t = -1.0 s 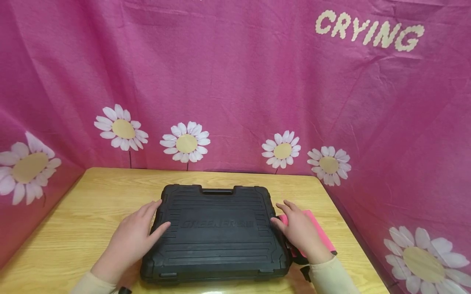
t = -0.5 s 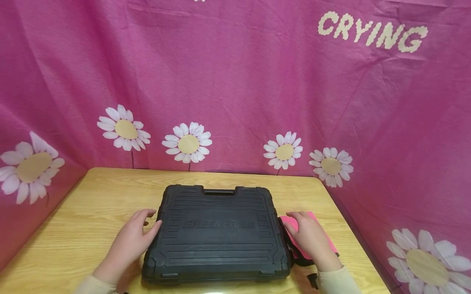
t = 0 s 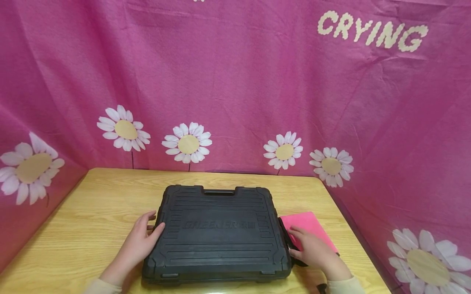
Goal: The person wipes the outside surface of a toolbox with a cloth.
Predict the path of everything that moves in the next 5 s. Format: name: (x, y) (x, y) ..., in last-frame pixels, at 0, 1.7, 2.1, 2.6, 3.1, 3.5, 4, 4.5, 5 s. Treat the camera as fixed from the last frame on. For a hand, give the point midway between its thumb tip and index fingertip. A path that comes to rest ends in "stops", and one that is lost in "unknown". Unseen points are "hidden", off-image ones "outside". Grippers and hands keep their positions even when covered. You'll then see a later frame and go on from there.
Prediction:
pink cloth with black trim: (309, 234) hidden hidden hidden (306, 230) (301, 222) (299, 221) (289, 202) (265, 186)

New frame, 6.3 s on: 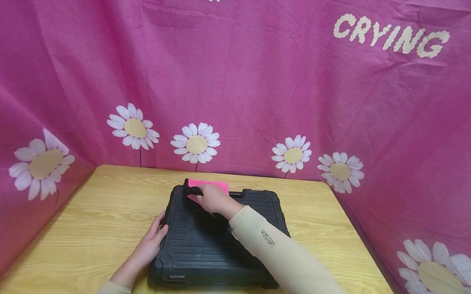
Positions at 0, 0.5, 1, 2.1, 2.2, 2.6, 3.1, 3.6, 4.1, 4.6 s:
pink cloth with black trim: (207, 194) (203, 195) (205, 209) (206, 257) (207, 259) (207, 252) (213, 229) (219, 208) (223, 200) (226, 195)
right hand: (198, 194) (194, 199) (192, 221) (182, 275) (182, 278) (188, 277) (204, 234) (211, 214) (215, 203) (219, 200)

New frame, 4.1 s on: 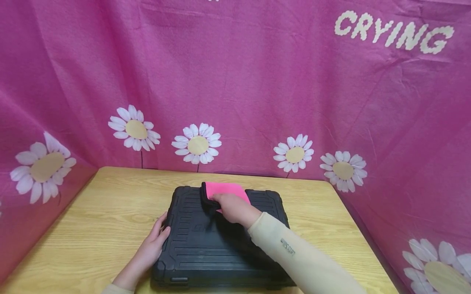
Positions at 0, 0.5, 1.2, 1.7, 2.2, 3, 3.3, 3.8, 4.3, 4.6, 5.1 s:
pink cloth with black trim: (224, 201) (228, 196) (229, 205) (223, 232) (222, 252) (223, 258) (224, 255) (229, 233) (233, 211) (235, 206) (237, 205)
right hand: (217, 204) (221, 200) (218, 206) (213, 242) (204, 274) (206, 282) (213, 275) (225, 243) (231, 219) (231, 215) (233, 208)

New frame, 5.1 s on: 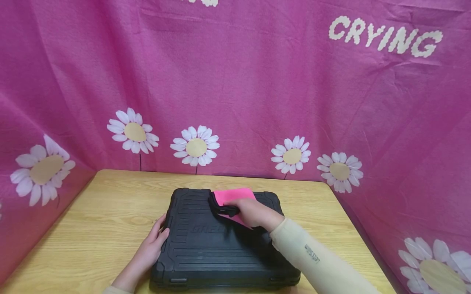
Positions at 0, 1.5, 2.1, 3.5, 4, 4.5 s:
pink cloth with black trim: (235, 206) hidden (245, 198) (259, 260) (260, 261) hidden

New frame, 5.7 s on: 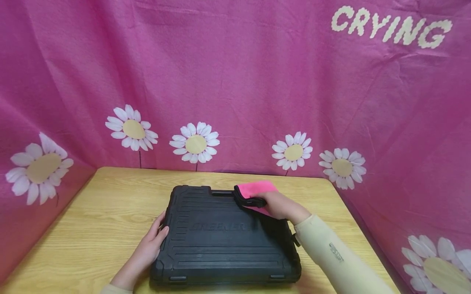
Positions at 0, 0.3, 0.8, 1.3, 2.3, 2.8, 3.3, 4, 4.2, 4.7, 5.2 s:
pink cloth with black trim: (259, 198) (259, 192) (262, 187) (264, 191) (275, 206) hidden hidden (278, 260) stops
right hand: (254, 200) (256, 193) (262, 187) (266, 191) (272, 209) unknown

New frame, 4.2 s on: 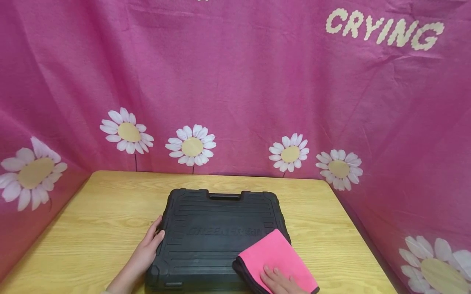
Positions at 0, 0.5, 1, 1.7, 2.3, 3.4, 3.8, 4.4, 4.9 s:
pink cloth with black trim: (276, 264) (276, 265) (274, 265) (267, 236) (262, 209) (193, 181) (180, 188) (186, 186) (196, 185)

